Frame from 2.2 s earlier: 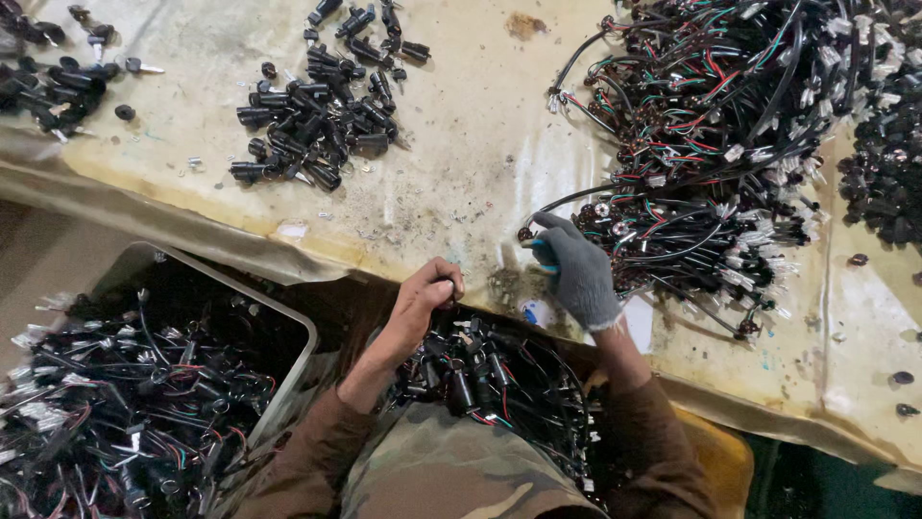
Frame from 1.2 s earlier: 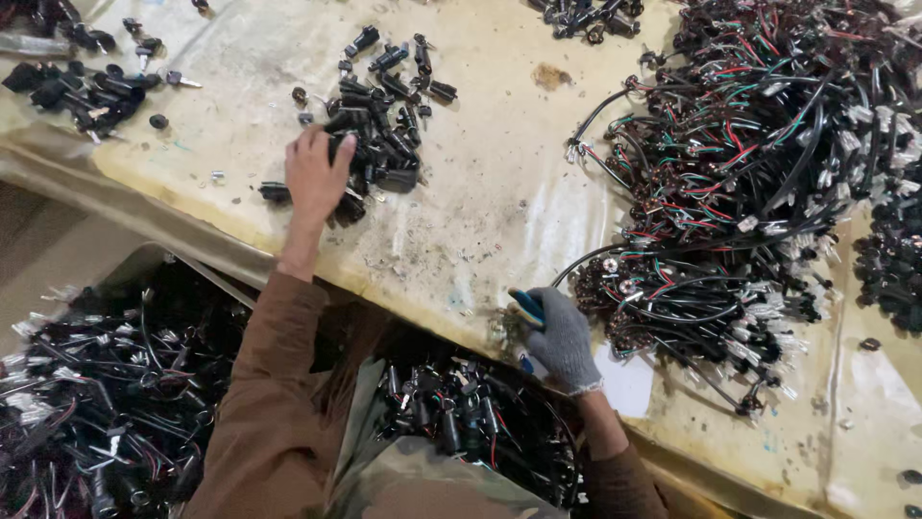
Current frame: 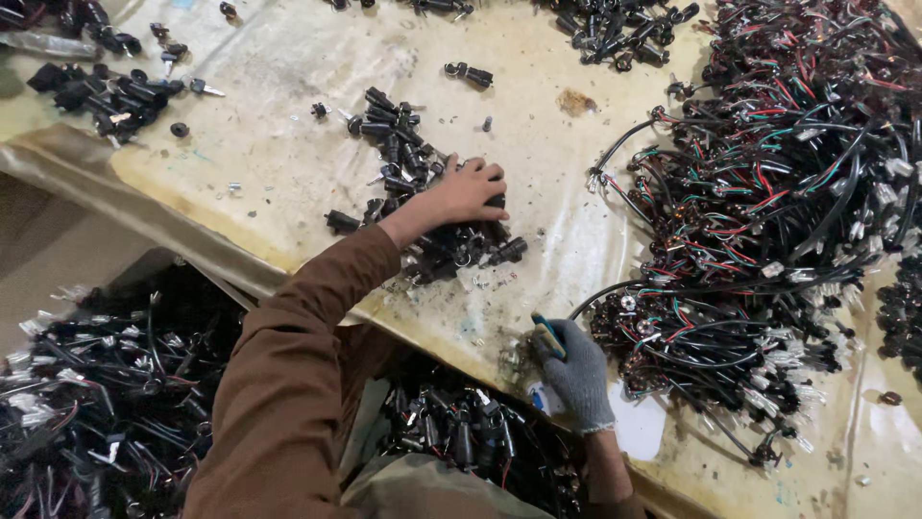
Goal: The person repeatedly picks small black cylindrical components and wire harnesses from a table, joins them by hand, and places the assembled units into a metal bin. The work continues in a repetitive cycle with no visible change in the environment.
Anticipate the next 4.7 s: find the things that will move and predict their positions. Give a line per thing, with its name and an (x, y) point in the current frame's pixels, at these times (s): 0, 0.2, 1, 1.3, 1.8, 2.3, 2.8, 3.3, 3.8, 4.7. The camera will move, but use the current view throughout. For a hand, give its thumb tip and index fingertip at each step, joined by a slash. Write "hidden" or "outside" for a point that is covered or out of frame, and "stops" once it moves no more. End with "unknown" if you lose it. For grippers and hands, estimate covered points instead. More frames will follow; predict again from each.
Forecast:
blue-handled pliers: (549, 337) (540, 333) (546, 335) (542, 334) (540, 334) (541, 328) (567, 380) (605, 458) (593, 480) (674, 481)
bunch of black lock cylinders: (429, 209) (432, 207) (442, 221) (437, 221) (443, 226) stops
black lock cylinder: (470, 75) (470, 75) (487, 118) (476, 190) hidden hidden hidden hidden hidden hidden
black lock cylinder: hidden hidden hidden hidden (472, 193) (527, 180) (647, 371) (541, 420) (534, 465) (536, 479)
black wire harness: (599, 296) (605, 291) (623, 285) (616, 288) (616, 293) (623, 287) (618, 288) (590, 345) (562, 367) (585, 406)
left hand: (505, 220)/(498, 193) (506, 236)/(500, 211) (509, 135)/(486, 136) (489, 224)/(481, 200) (470, 205)/(472, 185) (534, 193)/(524, 178) (659, 398)/(685, 382) (548, 457)/(555, 433) (540, 498)/(540, 465) (541, 510)/(543, 481)
right hand: (535, 341)/(544, 326) (538, 347)/(545, 316) (547, 348)/(553, 318) (541, 347)/(548, 319) (538, 344)/(547, 320) (534, 336)/(548, 312) (534, 337)/(541, 324) (577, 454)/(587, 437) (559, 483)/(567, 464) (633, 489)/(623, 471)

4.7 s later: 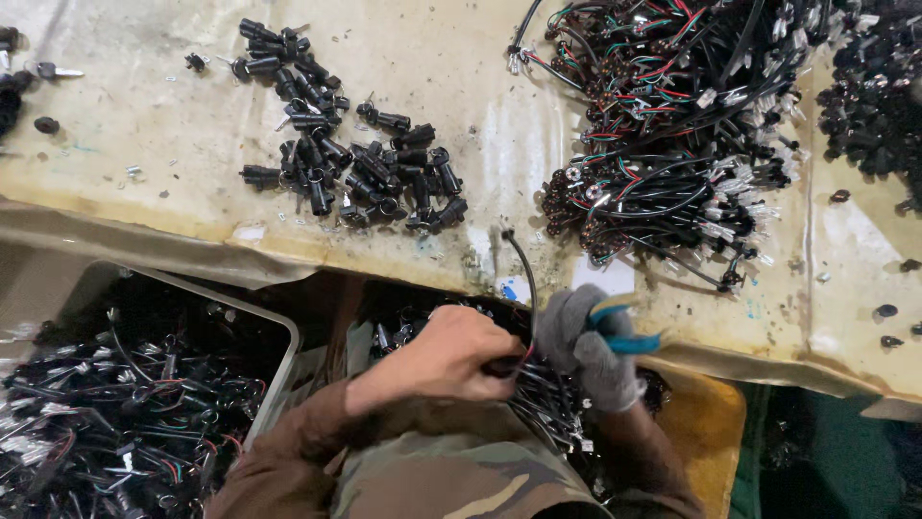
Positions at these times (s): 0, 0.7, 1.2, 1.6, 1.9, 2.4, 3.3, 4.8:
blue-handled pliers: (617, 326) (505, 249) (527, 240) (620, 306) (541, 333) (634, 344) (669, 239) (523, 261)
black lock cylinder: (449, 212) (447, 202) (466, 269) (478, 310) (488, 346) (519, 396) (433, 396) hidden
black wire harness: hidden hidden hidden (597, 218) (483, 261) (516, 295) (522, 419) hidden
left hand: (509, 390)/(508, 365) (464, 216)/(447, 199) (463, 254)/(490, 265) (510, 329)/(513, 307) (505, 366)/(504, 347) (534, 417)/(530, 378) (449, 432)/(481, 410) (478, 307)/(496, 310)
right hand: (577, 342)/(572, 332) (505, 259)/(516, 248) (531, 259)/(533, 230) (536, 294)/(549, 281) (502, 344)/(504, 324) (650, 373)/(598, 380) (638, 220)/(660, 217) (521, 259)/(533, 247)

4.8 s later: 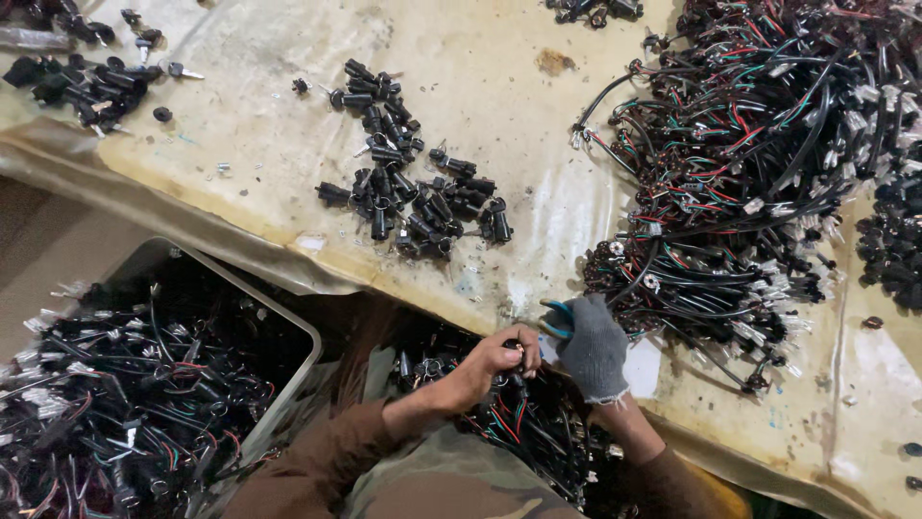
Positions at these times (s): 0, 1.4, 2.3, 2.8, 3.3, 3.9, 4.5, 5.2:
blue-handled pliers: (558, 320) (575, 405) (645, 425) (709, 317) (678, 288) (554, 313) (576, 315) (604, 361)
black lock cylinder: (513, 355) (524, 393) (528, 442) hidden hidden hidden hidden hidden
black lock cylinder: (497, 221) (497, 221) (497, 221) (497, 221) (499, 219) (502, 218) (517, 317) (534, 363)
black wire harness: (634, 277) (599, 315) (541, 353) (529, 447) hidden hidden hidden hidden
black wire harness: hidden hidden hidden hidden hidden (642, 260) (633, 278) (610, 312)
left hand: (516, 352)/(530, 360) (537, 426)/(545, 396) (547, 464)/(548, 442) (469, 448)/(511, 423) (481, 241)/(516, 215) (499, 215)/(511, 207) (524, 328)/(528, 330) (546, 381)/(538, 359)
right hand: (556, 318)/(569, 308) (562, 408)/(557, 380) (641, 424)/(605, 435) (670, 303)/(676, 311) (658, 276)/(673, 278) (553, 322)/(563, 296) (560, 322)/(574, 315) (557, 359)/(576, 355)

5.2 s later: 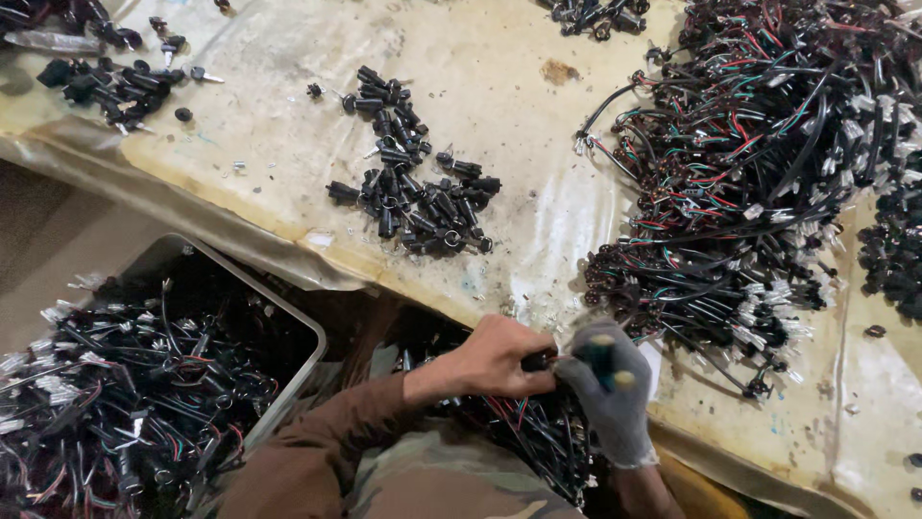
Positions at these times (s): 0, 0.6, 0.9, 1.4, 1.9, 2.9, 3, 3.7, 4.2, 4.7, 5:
blue-handled pliers: (606, 362) (674, 416) (664, 314) (648, 279) (476, 270) (541, 320) (541, 321) (584, 407) (556, 398) (648, 415) (643, 422)
black lock cylinder: (537, 360) (550, 421) (434, 294) (501, 352) hidden hidden hidden hidden hidden hidden hidden
black lock cylinder: hidden hidden hidden hidden hidden (483, 310) (492, 326) (522, 394) (509, 407) (538, 447) (532, 437)
black wire harness: (612, 314) (624, 356) (518, 303) (557, 381) hidden hidden hidden hidden hidden hidden hidden
black wire harness: hidden hidden hidden hidden hidden (624, 276) (624, 279) (581, 308) (543, 323) (560, 348) (561, 346)
black wire harness: hidden hidden hidden (558, 275) (561, 276) (600, 251) stops
left hand: (549, 383)/(541, 362) (568, 441)/(566, 416) (452, 309)/(469, 287) (508, 375)/(535, 374) (481, 419)/(502, 398) (498, 329)/(489, 301) (493, 343)/(500, 317) (529, 420)/(538, 396) (518, 441)/(518, 420) (547, 466)/(549, 435) (554, 456)/(547, 428)
right hand: (560, 359)/(579, 356) (658, 415)/(624, 421) (641, 295)/(663, 296) (630, 276)/(655, 279) (477, 270)/(485, 262) (535, 334)/(541, 308) (542, 328)/(546, 311) (553, 400)/(563, 381) (520, 406)/(528, 392) (678, 436)/(623, 438) (621, 423)/(592, 431)

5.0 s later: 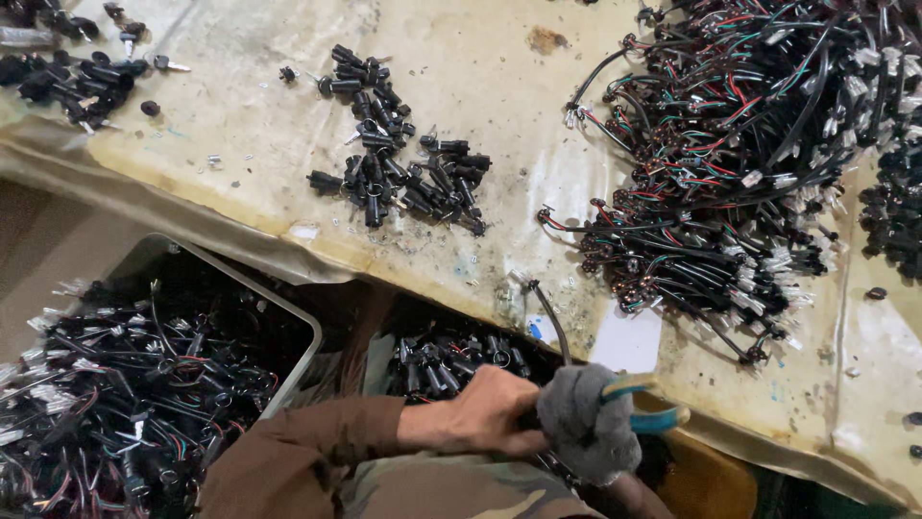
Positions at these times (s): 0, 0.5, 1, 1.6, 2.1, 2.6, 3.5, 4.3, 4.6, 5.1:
blue-handled pliers: (641, 404) (547, 226) (541, 293) (560, 302) (560, 356) (655, 395) (587, 218) (786, 257) (529, 297) (534, 303)
black lock cylinder: hidden hidden (402, 183) (502, 317) (510, 360) (531, 428) hidden hidden hidden hidden
black lock cylinder: hidden hidden hidden hidden hidden hidden hidden (448, 152) (459, 236) (489, 290)
black wire harness: (556, 327) (527, 427) hidden hidden hidden hidden hidden hidden hidden hidden
black wire harness: (594, 231) (609, 237) (606, 262) (626, 271) (513, 285) (535, 330) (528, 405) hidden hidden hidden
left hand: (552, 437)/(544, 409) (469, 439)/(518, 417) (411, 220)/(421, 192) (495, 302)/(523, 304) (524, 387)/(514, 376) (545, 453)/(551, 419) (497, 368)/(526, 341) (460, 160)/(452, 136) (435, 211)/(480, 210) (502, 304)/(511, 296)
right hand: (617, 406)/(589, 414) (531, 217)/(554, 222) (549, 307)/(543, 275) (544, 306)/(558, 299) (519, 359)/(530, 340) (673, 433)/(616, 431) (589, 224)/(605, 222) (734, 219)/(726, 218) (522, 298)/(536, 288) (531, 309)/(539, 292)

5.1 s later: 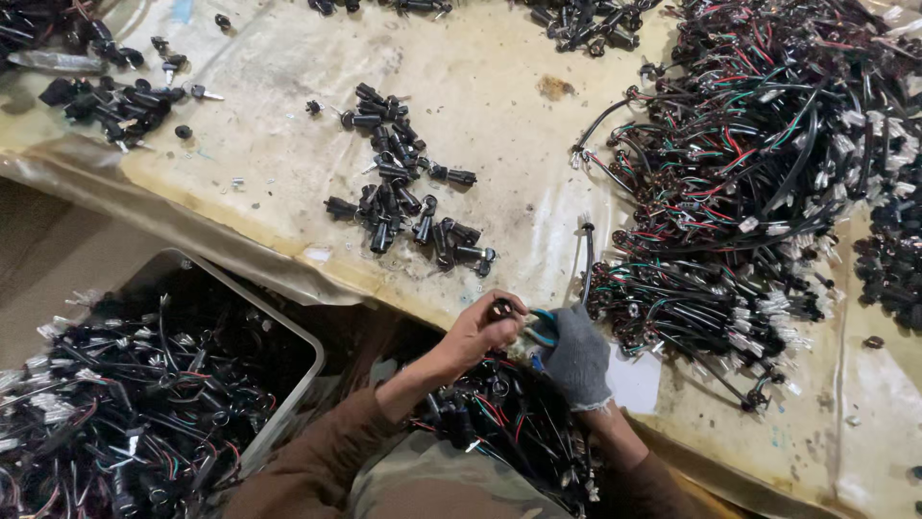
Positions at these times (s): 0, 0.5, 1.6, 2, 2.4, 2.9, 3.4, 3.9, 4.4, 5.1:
blue-handled pliers: (542, 327) (566, 385) (719, 385) (594, 279) (619, 309) (547, 317) (556, 331) outside (570, 378) (679, 414)
black lock cylinder: (500, 311) (518, 396) (500, 439) hidden hidden hidden hidden hidden hidden hidden
black lock cylinder: hidden hidden hidden hidden hidden (483, 243) (512, 329) (489, 343) (518, 385) (545, 459)
black wire harness: (589, 264) (523, 309) (574, 419) (540, 418) hidden hidden hidden hidden hidden hidden
black wire harness: hidden hidden hidden hidden hidden hidden (648, 306) (882, 198) (538, 313) (546, 360)
left hand: (512, 325)/(521, 319) (524, 418)/(530, 392) (501, 464)/(530, 464) (479, 461)/(522, 431) (476, 297)/(496, 272) (498, 259)/(490, 229) (532, 356)/(527, 323) (499, 354)/(505, 350) (532, 409)/(527, 384) (553, 481)/(552, 447)
right hand: (539, 333)/(547, 317) (526, 404)/(537, 382) (684, 371)/(666, 372) (607, 284)/(610, 270) (587, 301)/(611, 296) (562, 333)/(555, 303) (565, 333)/(569, 322) (908, 332)/(881, 338) (539, 368)/(552, 358) (694, 417)/(642, 439)

